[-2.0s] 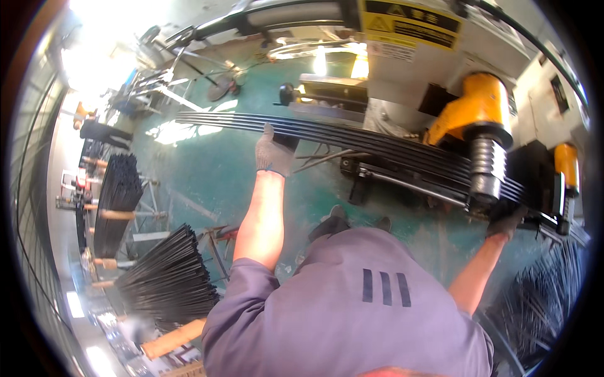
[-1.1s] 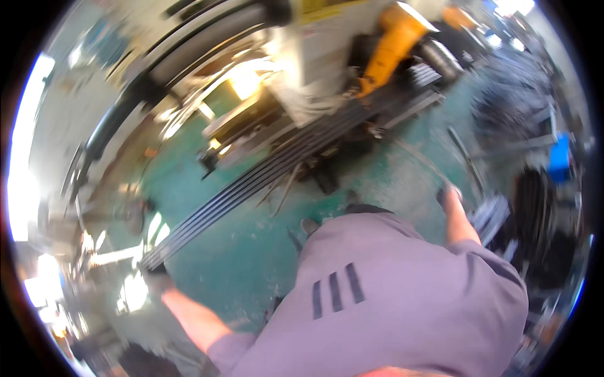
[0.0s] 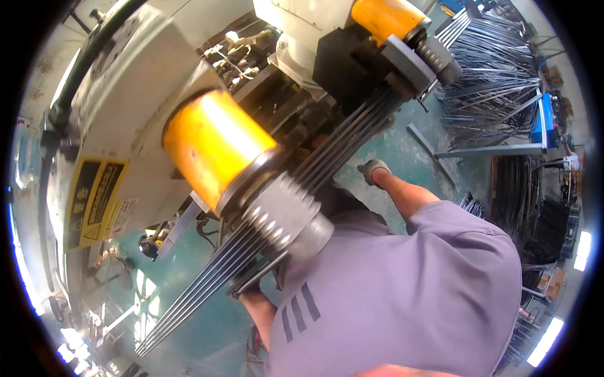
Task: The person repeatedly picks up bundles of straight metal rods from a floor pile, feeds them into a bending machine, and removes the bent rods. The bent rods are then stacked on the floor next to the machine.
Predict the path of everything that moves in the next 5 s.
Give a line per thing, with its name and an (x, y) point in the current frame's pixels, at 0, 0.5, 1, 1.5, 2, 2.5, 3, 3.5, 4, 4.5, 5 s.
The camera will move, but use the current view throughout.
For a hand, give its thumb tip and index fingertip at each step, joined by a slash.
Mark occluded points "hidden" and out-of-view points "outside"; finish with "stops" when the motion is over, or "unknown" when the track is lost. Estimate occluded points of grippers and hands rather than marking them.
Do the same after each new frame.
bundle of dark metal rods: (335, 151) (335, 151) (332, 122) (325, 115) (314, 119) (340, 118) (346, 116) (345, 116) (352, 118) (336, 116) (334, 122)
left hand: (233, 265)/(231, 257) (245, 238)/(239, 232) (209, 261)/(200, 254) (148, 303)/(131, 297) (86, 312)/(65, 292) unknown
right hand: (361, 172)/(364, 175) (362, 179)/(363, 185) (371, 80)/(353, 84) (349, 73)/(343, 77) (337, 75)/(329, 81) (333, 72)/(329, 79) (329, 70)/(320, 79) (328, 68)/(320, 78) (328, 69)/(321, 78) (318, 72)/(308, 83) (317, 82)/(312, 88)

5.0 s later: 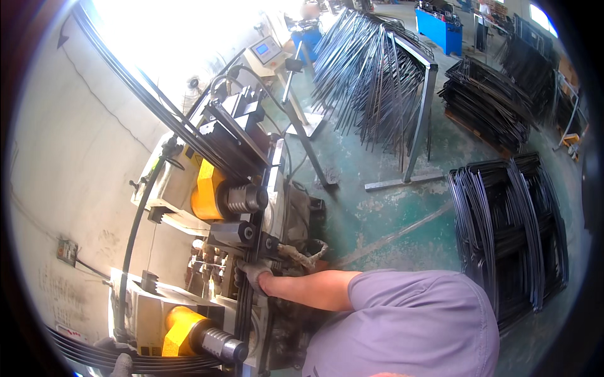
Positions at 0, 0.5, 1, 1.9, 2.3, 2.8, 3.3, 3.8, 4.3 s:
bundle of dark metal rods: (246, 285) (246, 287) (246, 286) outside outside outside (452, 325) (464, 301) hidden
left hand: (126, 357)/(116, 345) (112, 357)/(99, 343) (93, 356)/(88, 345) unknown
right hand: (237, 261)/(237, 266) (235, 263)/(233, 272) (237, 269)/(239, 273) (265, 283)/(273, 294) outside outside (454, 323)/(449, 326) (474, 302)/(459, 308) outside

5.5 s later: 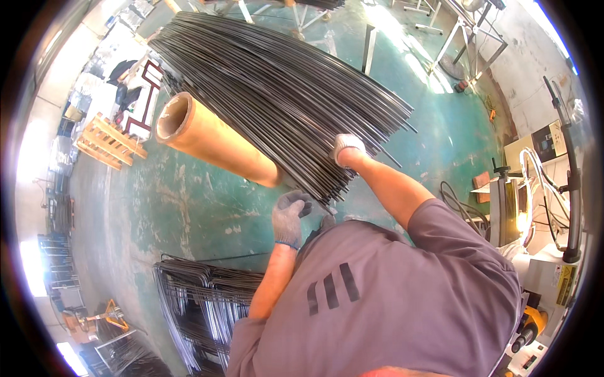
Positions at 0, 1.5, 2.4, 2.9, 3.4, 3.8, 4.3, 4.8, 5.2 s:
bundle of dark metal rods: hidden (350, 214) (508, 252) (484, 293) (484, 332) (489, 342) (494, 344) stops
left hand: (300, 204)/(300, 195) (327, 156)/(324, 167) (545, 307)/(546, 300) (550, 214)/(548, 219) (545, 158)/(545, 166) (525, 184)/(525, 190) (527, 212)/(526, 221) (524, 223)/(522, 228) (524, 229)/(522, 234)
right hand: (333, 154)/(341, 150) (406, 291)/(407, 287) (417, 281)/(420, 283) (440, 332)/(440, 328) (471, 348)/(471, 348) (490, 355)/(489, 354) (493, 351)/(488, 348) (488, 362)/(482, 357) (495, 355)/(491, 350)

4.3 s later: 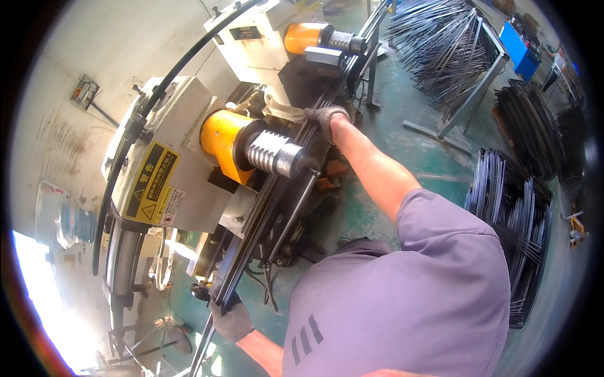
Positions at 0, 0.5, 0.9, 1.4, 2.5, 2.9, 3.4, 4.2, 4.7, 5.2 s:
bundle of dark metal rods: (307, 137) (303, 133) (299, 137) (302, 134) (294, 153) (298, 152) (266, 192) (320, 136) (306, 116) (306, 116)
left hand: (209, 303)/(212, 291) (215, 289)/(217, 280) (217, 283)/(219, 272) (209, 296)/(209, 287) (204, 357)/(202, 348) outside outside/(190, 374) outside (254, 322)/(254, 316) (287, 273)/(284, 270)
right hand: (304, 111)/(308, 119) (312, 91)/(316, 102) (303, 101)/(305, 110) (310, 94)/(311, 106) (361, 93)/(356, 104) (393, 188)/(392, 195) (390, 200)/(383, 189) (336, 221)/(340, 225) (363, 187)/(367, 192) (373, 181)/(376, 185)

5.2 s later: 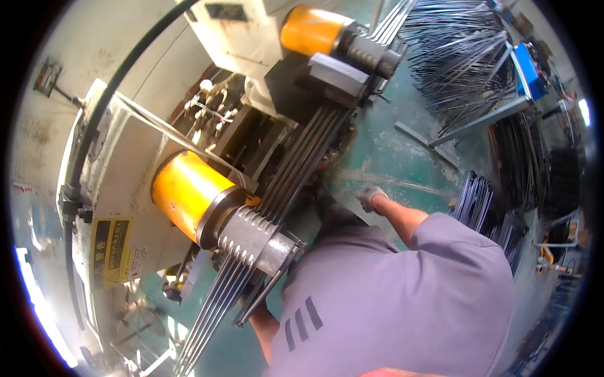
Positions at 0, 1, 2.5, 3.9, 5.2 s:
bundle of dark metal rods: (300, 162) (300, 162) (308, 141) (302, 150) (319, 162)
left hand: (258, 284)/(255, 280) (242, 305)/(239, 301) unknown
right hand: (357, 196)/(360, 201) (340, 179)/(339, 176) (283, 103)/(275, 112) (280, 104)/(275, 111) (303, 111)/(298, 118)

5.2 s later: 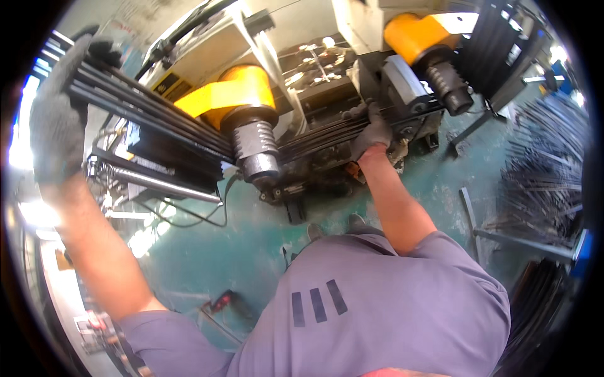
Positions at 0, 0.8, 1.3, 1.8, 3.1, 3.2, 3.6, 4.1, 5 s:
bundle of dark metal rods: (344, 130) (359, 188) (388, 255) (306, 283) (356, 343) (356, 343) hidden hidden hidden
left hand: (80, 48)/(100, 36) (85, 188)/(87, 176) (211, 355)/(212, 351) (334, 376)/(334, 376) (396, 350)/(396, 351) (387, 353)/(386, 354) (313, 369)/(313, 368) (258, 375)/(257, 373) (210, 357)/(208, 350)
right hand: (377, 101)/(369, 103) (420, 113)/(410, 125) (416, 150)/(411, 163) (271, 264)/(278, 261) (319, 348)/(308, 342) (300, 350)/(288, 345) (221, 351)/(209, 337) (218, 347)/(215, 339) (262, 278)/(256, 268)

